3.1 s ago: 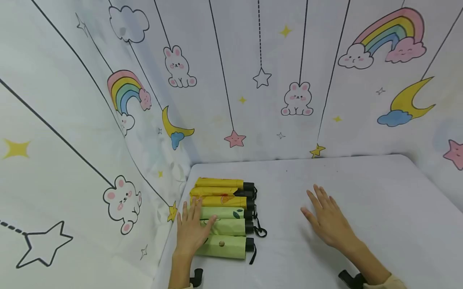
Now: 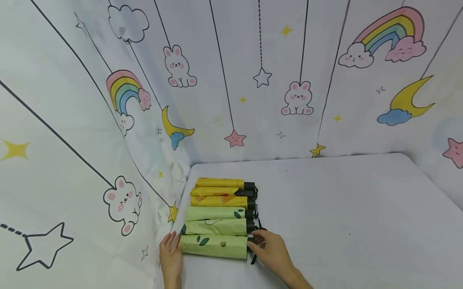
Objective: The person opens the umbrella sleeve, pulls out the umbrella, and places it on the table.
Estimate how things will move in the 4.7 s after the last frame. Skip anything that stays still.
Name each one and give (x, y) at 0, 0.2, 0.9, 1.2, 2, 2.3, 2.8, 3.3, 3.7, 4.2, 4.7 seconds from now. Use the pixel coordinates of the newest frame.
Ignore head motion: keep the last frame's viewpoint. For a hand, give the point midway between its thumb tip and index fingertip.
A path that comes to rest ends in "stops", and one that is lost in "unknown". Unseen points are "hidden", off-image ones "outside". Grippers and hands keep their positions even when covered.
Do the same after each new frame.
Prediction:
black folded umbrella with yellow-red tip: (250, 244) (251, 242) (250, 242) (250, 242) (251, 241) (251, 240) (255, 241) (259, 241) (264, 242) (267, 243) (271, 243)
right hand: (251, 241) (251, 244) (249, 246) (248, 244) (252, 239) (256, 238) (263, 237) (272, 236) (278, 238) (285, 239) (292, 239)

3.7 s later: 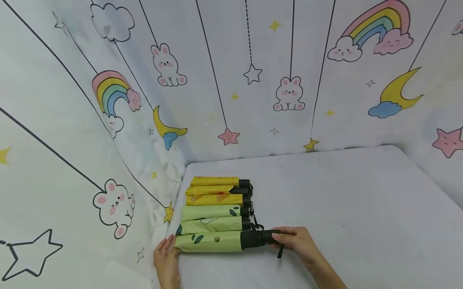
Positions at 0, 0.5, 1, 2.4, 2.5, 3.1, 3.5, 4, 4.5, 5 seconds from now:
black folded umbrella with yellow-red tip: (259, 238) (263, 239) (266, 239) (276, 242) (277, 242) (279, 245) (282, 248) (284, 250) (286, 251) (288, 253)
right hand: (274, 234) (280, 234) (287, 234) (306, 239) (308, 240) (314, 241) (317, 243) (323, 245) (326, 248) (327, 248)

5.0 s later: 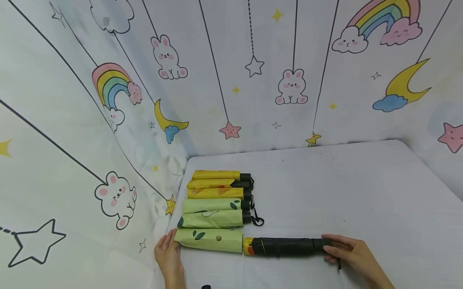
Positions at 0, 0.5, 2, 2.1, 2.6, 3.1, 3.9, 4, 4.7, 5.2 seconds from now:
left hand: (170, 240) (170, 241) (164, 222) (165, 221) (168, 217) (171, 216) stops
right hand: (327, 243) (327, 240) (286, 210) (281, 209) (267, 208) (255, 211) (246, 216) (247, 217) (246, 223) (243, 219)

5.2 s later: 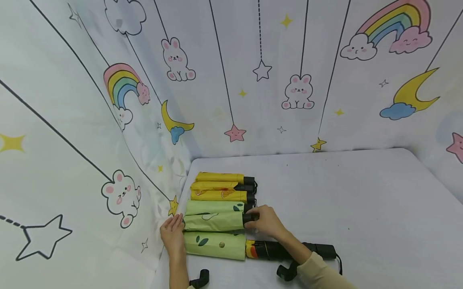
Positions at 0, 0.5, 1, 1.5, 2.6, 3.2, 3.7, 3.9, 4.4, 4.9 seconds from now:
black folded umbrella with yellow tip: (249, 218) (248, 215) (247, 215) (248, 214) (251, 213) (256, 215) (259, 215) (260, 215) (263, 216) (264, 220)
right hand: (246, 222) (243, 216) (244, 214) (249, 211) (257, 212) (265, 212) (272, 212) (275, 212) (279, 214) (281, 217)

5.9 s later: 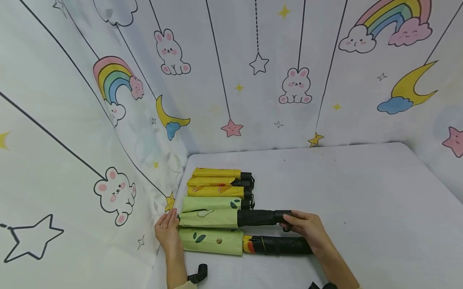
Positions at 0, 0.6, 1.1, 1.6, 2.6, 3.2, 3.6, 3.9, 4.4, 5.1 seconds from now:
black folded umbrella with yellow tip: (264, 218) (267, 217) (270, 216) (274, 218) (280, 219) (283, 223) (285, 225) (284, 226) stops
right hand: (286, 216) (294, 215) (300, 215) (306, 216) (314, 220) (319, 222) (320, 223) (320, 222) (319, 226) (316, 227)

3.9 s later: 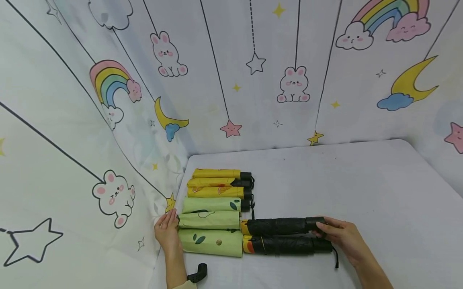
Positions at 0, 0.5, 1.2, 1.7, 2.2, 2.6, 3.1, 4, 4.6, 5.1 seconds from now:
left hand: (171, 216) (171, 216) (171, 214) (167, 212) (168, 209) (170, 206) (172, 203) (176, 203) stops
right hand: (320, 221) (318, 225) (316, 226) (302, 217) (283, 209) (270, 205) (260, 200) (248, 203) (247, 206) (245, 209)

